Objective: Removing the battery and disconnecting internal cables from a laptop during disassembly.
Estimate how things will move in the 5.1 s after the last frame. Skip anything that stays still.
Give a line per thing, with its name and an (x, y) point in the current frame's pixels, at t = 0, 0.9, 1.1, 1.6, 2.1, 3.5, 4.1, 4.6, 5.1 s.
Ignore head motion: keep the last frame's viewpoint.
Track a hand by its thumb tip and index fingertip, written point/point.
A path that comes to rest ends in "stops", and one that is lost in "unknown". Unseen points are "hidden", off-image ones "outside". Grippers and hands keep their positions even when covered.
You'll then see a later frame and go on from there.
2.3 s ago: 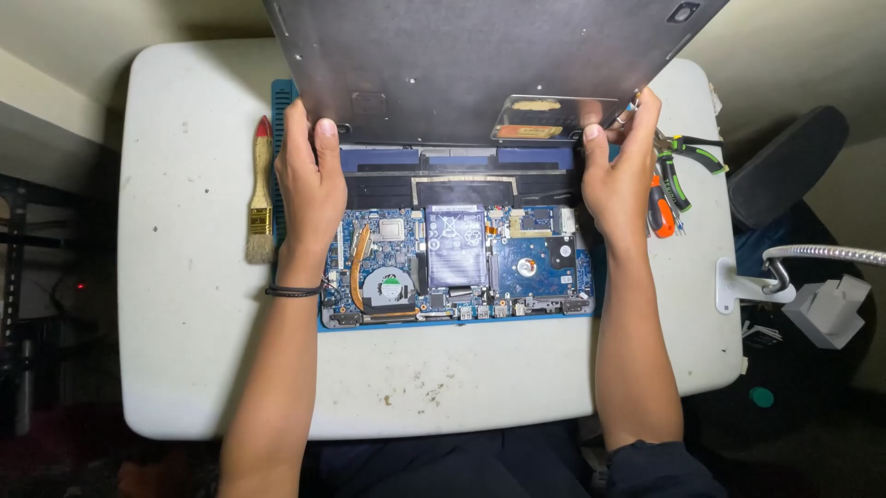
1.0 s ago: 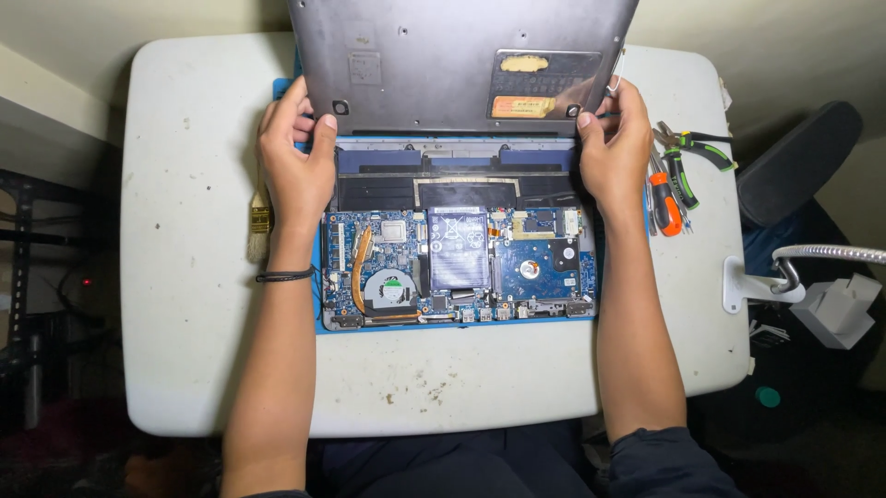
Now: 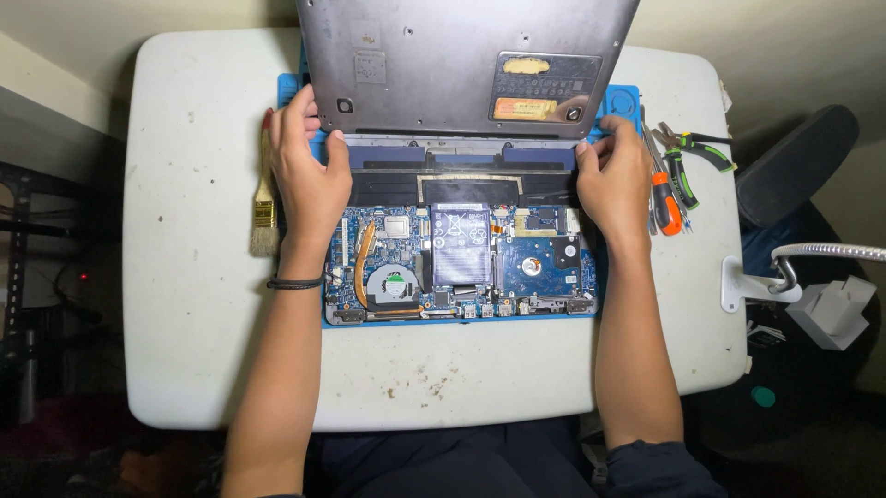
gray laptop bottom cover: (464, 62) (450, 78) stops
black precision screwdriver with blue cap: hidden hidden hidden hidden (601, 252) (621, 236) (619, 237) (524, 222) (509, 231)
left hand: (331, 136)/(312, 91) (317, 134)/(307, 95) (326, 143)/(324, 116) (287, 185)/(277, 141) (301, 177)/(279, 140) (327, 186)/(325, 164) (406, 205)/(417, 187) (475, 214)/(474, 178) (462, 203)/(466, 191)
right hand: (586, 144)/(600, 122) (595, 136)/(598, 125) (592, 139)/(597, 125) (547, 152)/(547, 148) (469, 185)/(471, 191) (630, 225)/(629, 224) (625, 221)/(623, 221) (528, 227)/(531, 227) (509, 230)/(510, 232)

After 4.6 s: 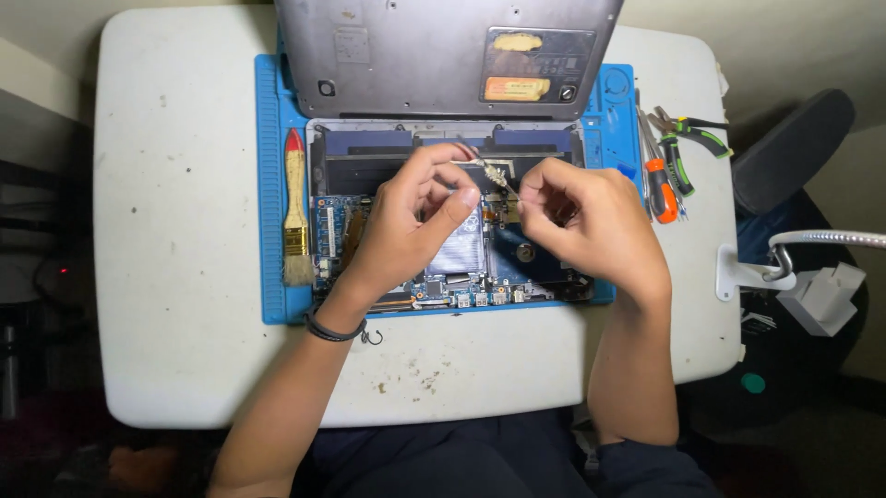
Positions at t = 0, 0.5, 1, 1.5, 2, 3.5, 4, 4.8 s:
black precision screwdriver with blue cap: (526, 202) (511, 210) (521, 179) (534, 174) (644, 152) (547, 154) (595, 154) (495, 173)
left hand: (474, 194)/(472, 156) (461, 182)/(464, 170) (455, 178)/(461, 169) (476, 194)/(474, 187) (494, 227)/(505, 213) (427, 170)/(453, 154) (402, 168)/(423, 171) (330, 151)/(364, 152)
right hand: (529, 209)/(532, 208) (510, 211)/(511, 213) (488, 181)/(483, 176) (498, 177)/(497, 181) (628, 167)/(626, 173) (632, 144)/(615, 134) (673, 126)/(659, 115) (553, 163)/(547, 135)

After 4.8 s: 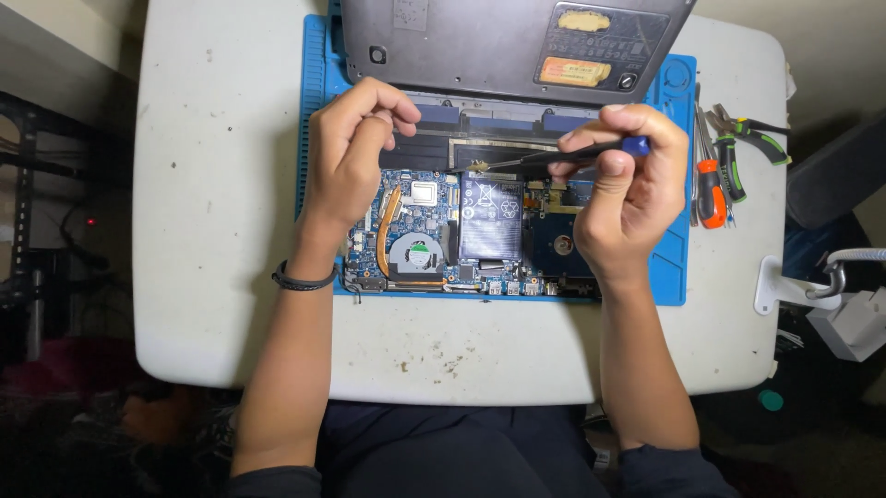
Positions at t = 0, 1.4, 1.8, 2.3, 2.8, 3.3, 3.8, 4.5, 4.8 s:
black precision screwdriver with blue cap: (561, 156) (483, 126) (494, 122) (503, 124) (501, 135) (526, 126) (567, 128) (555, 144) (557, 146)
left hand: (379, 121)/(413, 126) (477, 137)/(460, 138) (400, 120)/(442, 91) (459, 163)/(456, 150) (380, 120)/(414, 114) (409, 138)/(433, 135) (412, 151)/(435, 143) (400, 144)/(433, 143) (399, 144)/(432, 144)
right hand: (620, 152)/(613, 122) (496, 138)/(444, 104) (519, 105)/(499, 92) (520, 74)/(522, 95) (552, 135)/(510, 136) (498, 128)/(537, 114) (588, 107)/(604, 107) (578, 125)/(586, 125) (585, 129)/(590, 128)

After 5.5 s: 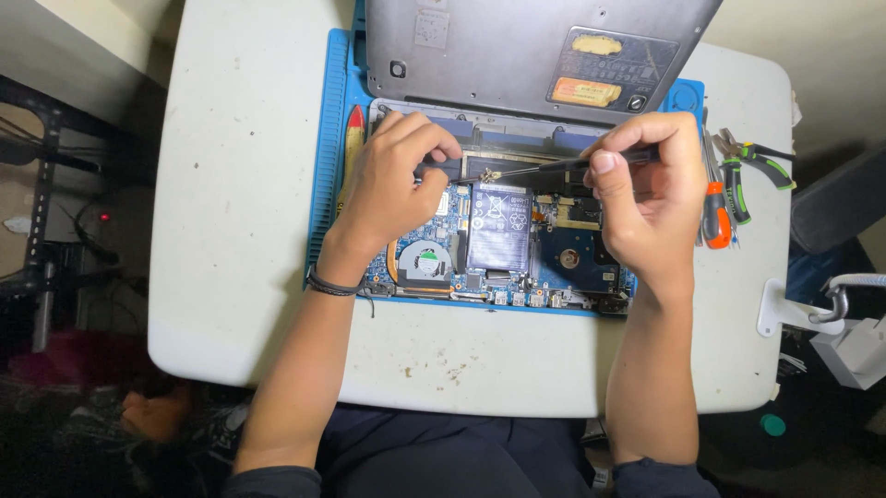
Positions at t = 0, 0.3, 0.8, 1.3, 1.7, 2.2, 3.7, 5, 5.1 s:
black precision screwdriver with blue cap: (574, 163) (618, 155) (634, 154) (605, 200) (636, 186) (646, 173) (578, 248) (562, 246) (562, 246)
left hand: (425, 168)/(456, 164) (457, 172)/(475, 177) (472, 178)/(482, 173) (463, 187)/(481, 190) (499, 255)/(511, 234) (505, 212)/(514, 206) (507, 247)/(512, 239) (465, 177)/(474, 175) (465, 176)/(476, 169)
right hand: (607, 146)/(615, 146) (655, 134)/(676, 138) (683, 131)/(701, 133) (630, 159)/(642, 155) (678, 143)/(696, 146) (697, 136)/(714, 140) (593, 257)/(595, 253) (661, 185)/(652, 178) (653, 188)/(647, 180)

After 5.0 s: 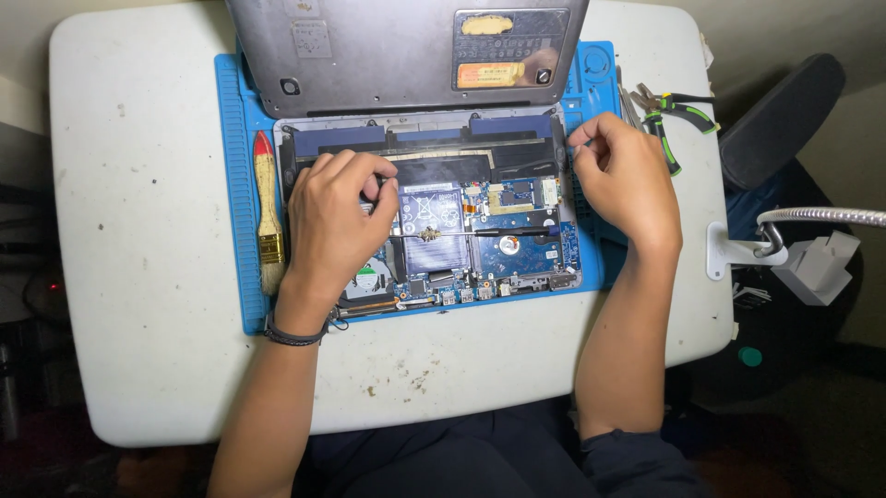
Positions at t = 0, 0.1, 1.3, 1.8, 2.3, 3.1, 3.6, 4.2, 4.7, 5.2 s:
left hand: (384, 183)/(392, 179) (383, 182)/(392, 173) (402, 188)/(405, 176) (404, 198)/(408, 188) (372, 179)/(388, 169) (379, 174)/(390, 173) (378, 173)/(389, 173) (386, 179)/(390, 185) stops
right hand: (586, 153)/(576, 146) (578, 157)/(571, 150) (536, 161)/(533, 153) (563, 165)/(548, 172) (583, 147)/(567, 144) (491, 159)/(496, 158) (497, 172)/(503, 175) stops

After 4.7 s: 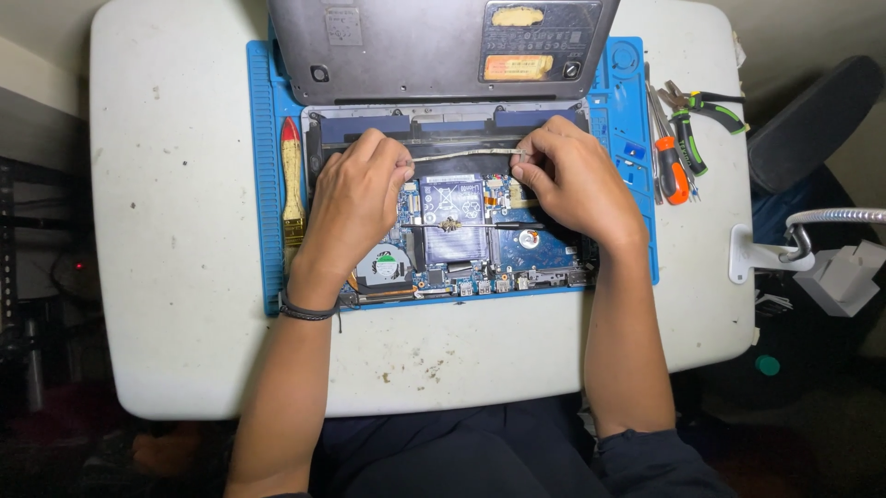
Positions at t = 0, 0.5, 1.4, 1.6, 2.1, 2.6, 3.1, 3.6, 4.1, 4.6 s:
left hand: (407, 165)/(407, 172) (410, 166)/(408, 170) (407, 179)/(404, 173) (407, 183)/(409, 182) (406, 175)/(412, 176) (404, 175)/(409, 179) (404, 172)/(407, 179) (407, 208)/(413, 172) (434, 286)/(457, 200) (431, 281)/(462, 204)
right hand: (518, 166)/(525, 169) (516, 166)/(526, 171) (519, 165)/(526, 171) (516, 166)/(524, 172) (517, 167)/(525, 171) (518, 168)/(525, 169) (516, 166)/(526, 169) (494, 247)/(498, 205) (478, 273)/(471, 247) (479, 274)/(472, 252)

